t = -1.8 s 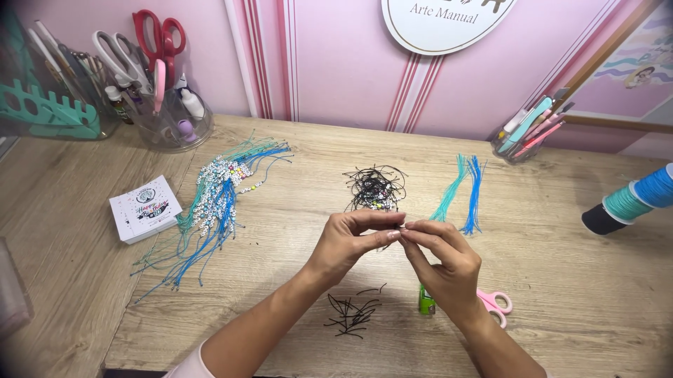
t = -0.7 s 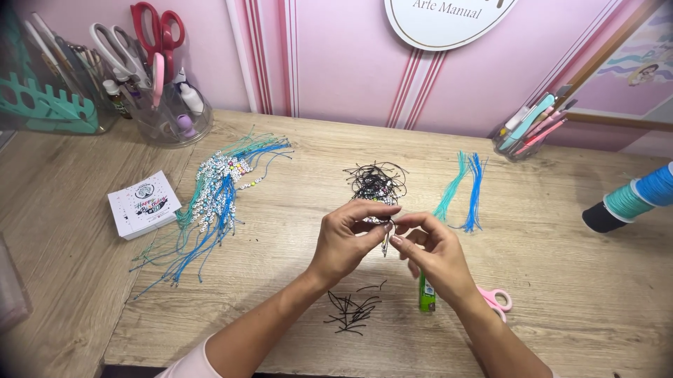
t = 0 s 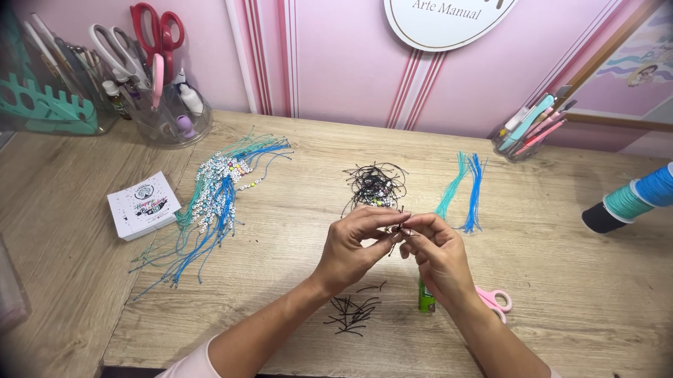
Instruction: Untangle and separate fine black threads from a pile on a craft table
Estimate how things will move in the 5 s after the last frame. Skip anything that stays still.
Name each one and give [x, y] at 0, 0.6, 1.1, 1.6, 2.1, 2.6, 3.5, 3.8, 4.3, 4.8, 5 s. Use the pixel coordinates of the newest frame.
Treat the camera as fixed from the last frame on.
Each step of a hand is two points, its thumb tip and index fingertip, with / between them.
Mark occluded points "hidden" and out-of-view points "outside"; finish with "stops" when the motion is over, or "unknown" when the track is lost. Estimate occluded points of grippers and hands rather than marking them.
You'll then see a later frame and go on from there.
left hand: [400, 238]/[405, 213] [400, 238]/[405, 212] [404, 239]/[405, 211] [402, 235]/[394, 224] [383, 208]/[377, 209] [396, 223]/[393, 218] [396, 221]/[380, 210] [401, 232]/[383, 216] [404, 230]/[399, 215] [399, 229]/[404, 212] [400, 230]/[407, 215]
right hand: [406, 234]/[408, 224] [407, 237]/[412, 223] [408, 237]/[406, 226] [418, 230]/[406, 227] [433, 220]/[422, 221] [425, 222]/[415, 228] [407, 232]/[410, 217] [404, 234]/[407, 228] [410, 230]/[413, 231] [407, 229]/[401, 226] [405, 229]/[400, 227]

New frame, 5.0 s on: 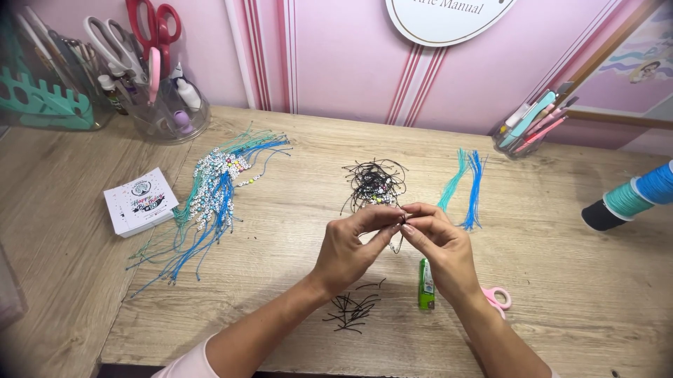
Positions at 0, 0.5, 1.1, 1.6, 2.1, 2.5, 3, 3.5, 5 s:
left hand: [400, 228]/[407, 213] [407, 230]/[399, 220] [400, 225]/[395, 214] [398, 225]/[394, 220] [398, 228]/[395, 228] [399, 226]/[397, 228] [396, 224]/[393, 223] [400, 227]/[394, 223] [396, 225]/[387, 210]
right hand: [405, 227]/[400, 225] [409, 225]/[409, 220] [403, 228]/[403, 223] [400, 230]/[395, 220] [415, 225]/[411, 234] [428, 230]/[422, 224] [402, 230]/[407, 224] [403, 232]/[411, 219] [415, 226]/[417, 225]

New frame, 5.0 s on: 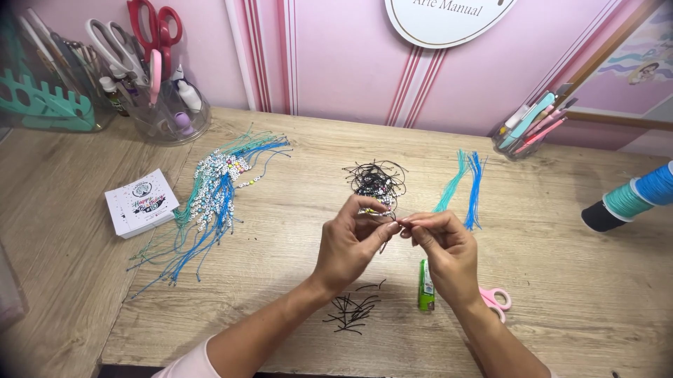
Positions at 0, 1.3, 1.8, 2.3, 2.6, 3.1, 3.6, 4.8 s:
black cord bracelet with beads: [393, 229] [390, 242] [394, 230] [394, 227] [389, 228] [388, 226] [396, 230] [402, 229]
left hand: [395, 226]/[386, 211] [389, 240]/[399, 209] [399, 238]/[403, 207] [398, 233]/[403, 210] [394, 232]/[400, 207] [395, 229]/[398, 203] [401, 236]/[403, 209] [400, 235]/[394, 229]
right hand: [414, 227]/[416, 226] [394, 244]/[398, 239] [404, 232]/[407, 228] [414, 229]/[421, 216] [417, 220]/[413, 210] [394, 240]/[396, 227] [400, 235]/[402, 224] [414, 231]/[407, 229]

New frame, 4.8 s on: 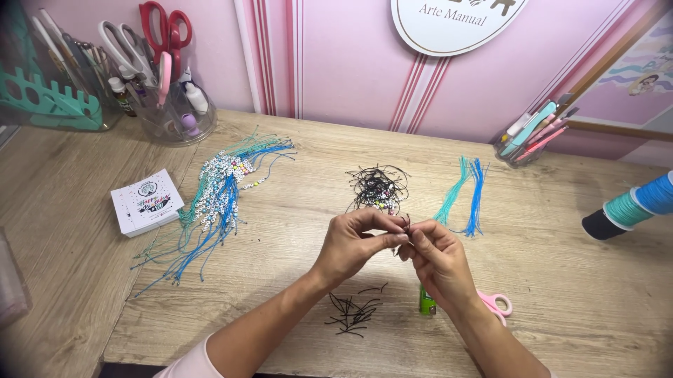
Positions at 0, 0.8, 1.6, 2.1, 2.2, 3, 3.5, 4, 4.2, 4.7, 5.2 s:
left hand: [404, 237]/[398, 231] [389, 221]/[377, 212] [402, 230]/[387, 218] [400, 225]/[400, 222] [395, 217]/[400, 221] [403, 228]/[408, 224] [404, 228]/[402, 220] [400, 228]/[396, 218] [402, 232]/[399, 221] [405, 233]/[404, 224] [401, 224]/[398, 219]
right hand: [417, 234]/[410, 232] [424, 222]/[416, 231] [410, 233]/[414, 223] [413, 233]/[425, 227] [413, 232]/[422, 229] [408, 231]/[402, 232] [410, 230]/[409, 228] [410, 227]/[401, 226] [399, 242]/[394, 236] [413, 228]/[412, 220] [409, 228]/[423, 216]

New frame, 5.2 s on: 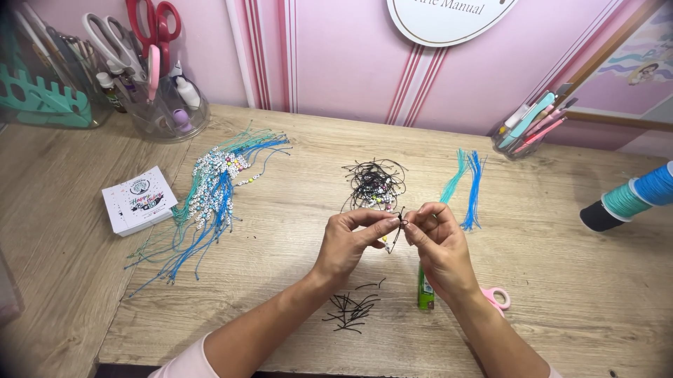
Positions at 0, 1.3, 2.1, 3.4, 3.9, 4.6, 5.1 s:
left hand: [398, 221]/[396, 216] [401, 226]/[398, 218] [400, 229]/[399, 222] [394, 230]/[390, 210] [391, 241]/[401, 216] [403, 237]/[408, 213] [401, 234]/[406, 214]
right hand: [407, 224]/[421, 212] [412, 224]/[425, 216] [426, 216]/[424, 218] [406, 229]/[410, 225] [396, 237]/[399, 236] [406, 232]/[410, 226] [405, 232]/[410, 225]

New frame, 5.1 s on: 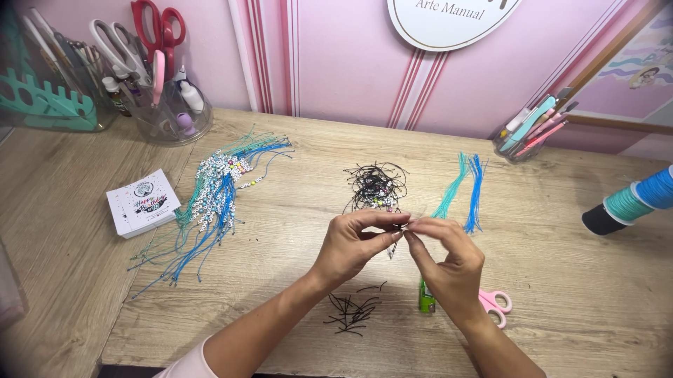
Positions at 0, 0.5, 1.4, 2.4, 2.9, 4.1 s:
left hand: [402, 236]/[407, 217] [394, 228]/[398, 205] [405, 241]/[409, 209] [403, 240]/[397, 229] [392, 217]/[384, 215] [403, 230]/[390, 214]
right hand: [406, 235]/[411, 228] [407, 239]/[414, 223] [409, 232]/[411, 223] [415, 235]/[410, 228] [429, 221]/[424, 223] [419, 226]/[416, 225]

